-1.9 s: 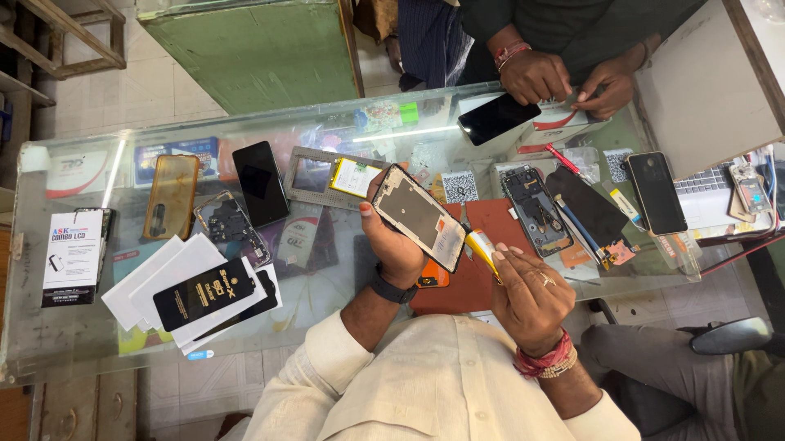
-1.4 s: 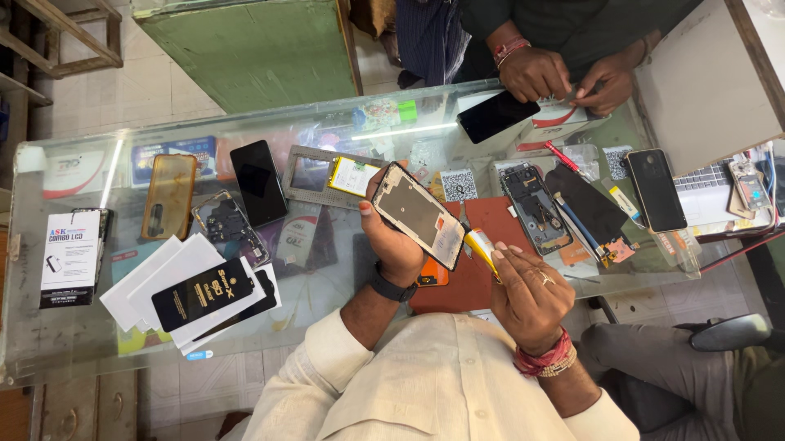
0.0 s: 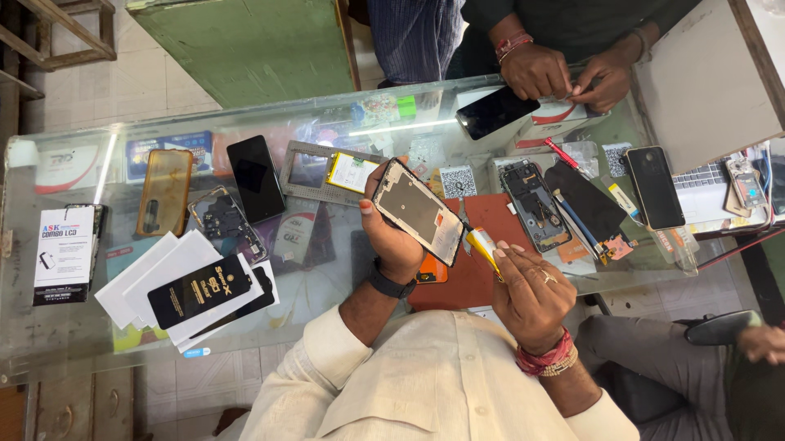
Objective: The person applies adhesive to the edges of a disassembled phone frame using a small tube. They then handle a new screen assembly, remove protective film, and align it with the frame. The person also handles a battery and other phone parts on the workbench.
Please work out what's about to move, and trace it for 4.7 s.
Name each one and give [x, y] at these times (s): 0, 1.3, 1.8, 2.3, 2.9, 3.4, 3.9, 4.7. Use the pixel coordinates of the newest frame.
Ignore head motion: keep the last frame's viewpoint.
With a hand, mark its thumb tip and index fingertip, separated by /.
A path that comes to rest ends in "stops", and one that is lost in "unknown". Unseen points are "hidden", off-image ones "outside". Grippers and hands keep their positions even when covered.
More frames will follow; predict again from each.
silver and black phone frame: [418, 212] [417, 211] [415, 211] [373, 209] [449, 241] [481, 231] [498, 227] [498, 227]
yellow and silver adhesive tube: [485, 247] [486, 251] [484, 259] [561, 262] [582, 239] [587, 247] [564, 206] [415, 292]
left hand: [359, 204]/[396, 162] [358, 208]/[394, 163] [357, 208]/[393, 162] [303, 208]/[344, 163] [408, 199]/[442, 186] [442, 176]/[465, 180] [515, 172]/[486, 162] [429, 321]/[410, 278]
right hand: [504, 256]/[499, 250] [506, 259]/[501, 252] [506, 268]/[500, 262] [572, 273]/[589, 247] [597, 245]/[585, 230] [605, 250]/[600, 233] [562, 186]/[556, 173] [426, 281]/[413, 269]

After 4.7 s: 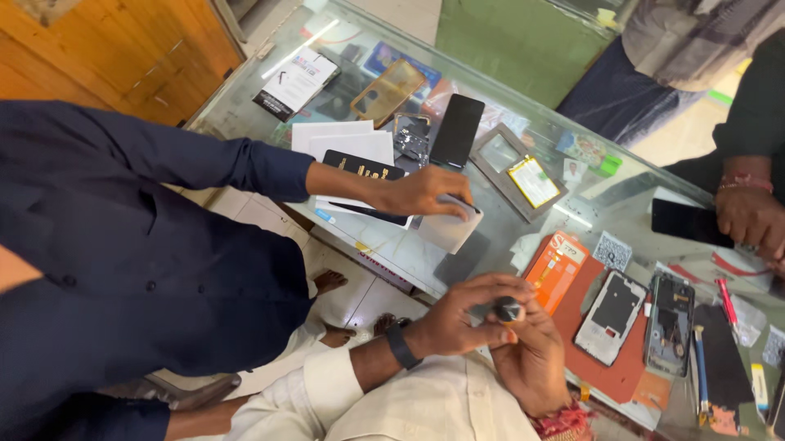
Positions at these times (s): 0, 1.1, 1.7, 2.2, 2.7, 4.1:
yellow and silver adhesive tube: [508, 311] [416, 274] [409, 283] [386, 284] [397, 278] [383, 279]
black and yellow screen protector: hidden [504, 220] [527, 225] [468, 246] [453, 246] [448, 239]
left hand: [514, 341]/[527, 295] [423, 296]/[427, 276] [416, 305]/[425, 280] [395, 303]/[398, 282] [403, 297]/[409, 279] [389, 298]/[400, 269]
right hand: [517, 312]/[509, 294] [542, 220]/[541, 215] [582, 224]/[578, 220] [503, 221]/[506, 214] [485, 218]/[492, 212] [541, 301]/[559, 287]

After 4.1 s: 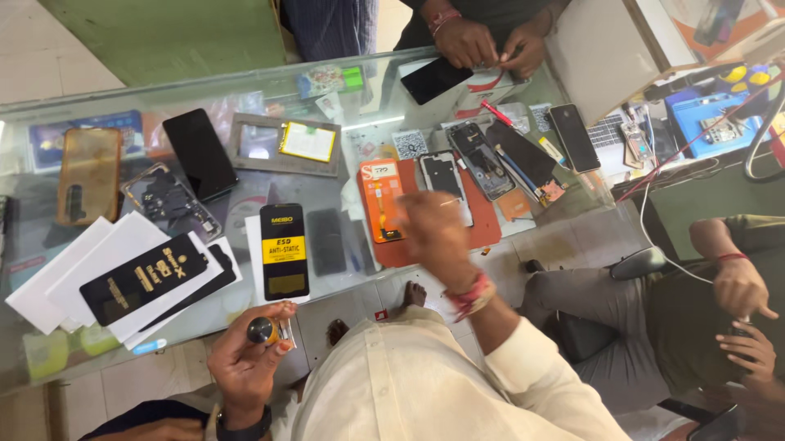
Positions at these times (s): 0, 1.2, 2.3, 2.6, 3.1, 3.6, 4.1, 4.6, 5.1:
yellow and silver adhesive tube: [266, 331] [357, 301] [370, 246] [374, 248] stops
left hand: [287, 339]/[273, 307] [378, 306]/[354, 279] [386, 258]/[376, 226] [391, 260]/[380, 228] stops
right hand: [398, 222]/[398, 201] [462, 160]/[467, 158] [406, 215]/[397, 216] stops

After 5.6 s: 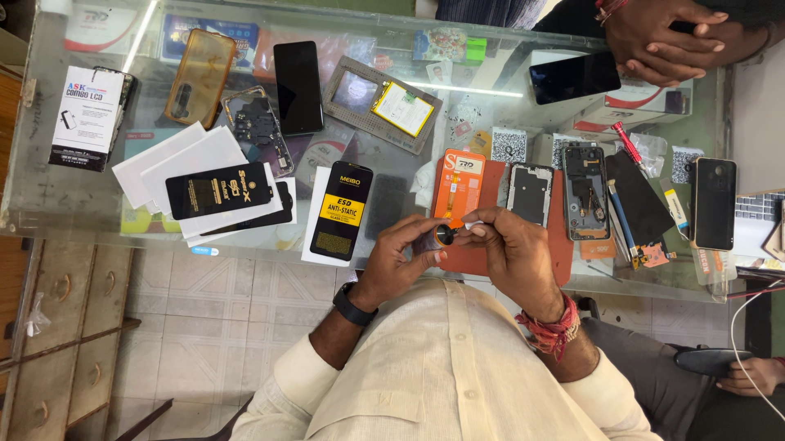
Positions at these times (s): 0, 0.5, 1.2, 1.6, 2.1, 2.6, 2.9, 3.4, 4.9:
yellow and silver adhesive tube: [434, 238] [431, 240] [387, 237] [390, 228] [388, 240] [366, 184] [376, 154] [393, 158] [389, 165]
small white tube cap: [472, 224] [471, 229] [466, 238] [463, 244] [440, 247] [393, 170] [398, 142] [409, 147] [417, 148]
left hand: [446, 257]/[447, 221] [443, 255]/[443, 218] [396, 246]/[400, 214] [399, 239]/[409, 203] [378, 244]/[394, 221] [376, 198]/[364, 174] [383, 167]/[374, 145] [397, 175]/[383, 145] [327, 224]/[320, 203]
right hand: [479, 223]/[471, 221] [479, 227]/[474, 223] [422, 245]/[437, 250] [448, 248]/[456, 237] [437, 235]/[425, 252] [458, 266]/[457, 262] [549, 268]/[556, 265] [516, 276]/[536, 269] [455, 229]/[510, 192]

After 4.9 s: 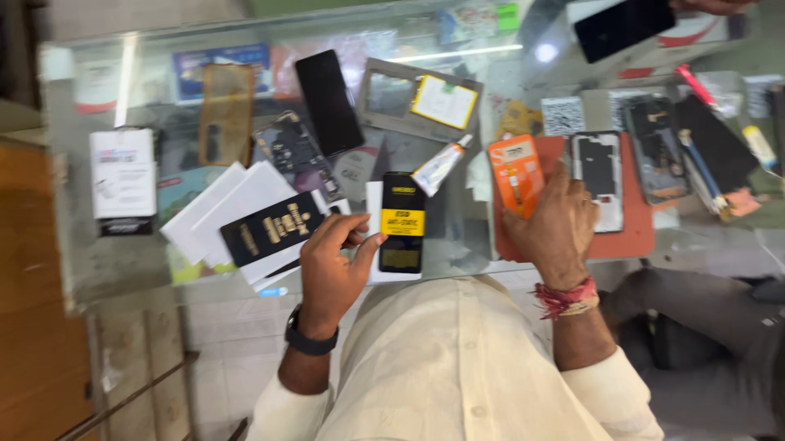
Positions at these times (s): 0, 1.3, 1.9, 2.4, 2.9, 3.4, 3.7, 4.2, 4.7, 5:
new black screen assembly with orange back: [519, 179] [495, 195] [456, 223] [453, 213] [464, 217] [459, 221] [485, 234] [539, 219] [537, 214] [550, 215]
left hand: [381, 236]/[369, 216] [462, 242]/[462, 215] [439, 225]/[447, 217] [431, 218]/[439, 206] [452, 216]/[458, 214] [450, 218]/[458, 211] [468, 228]/[475, 202] [535, 212]/[556, 197] [515, 221]/[525, 197] [489, 225]/[487, 195]
right hand: [505, 211]/[560, 161] [517, 210]/[508, 216] [545, 230]/[632, 212] [544, 235]/[641, 214] [552, 226]/[646, 210] [593, 222]/[688, 211] [588, 243]/[667, 219] [553, 263]/[570, 261] [560, 277]/[562, 277] [591, 282]/[575, 277]

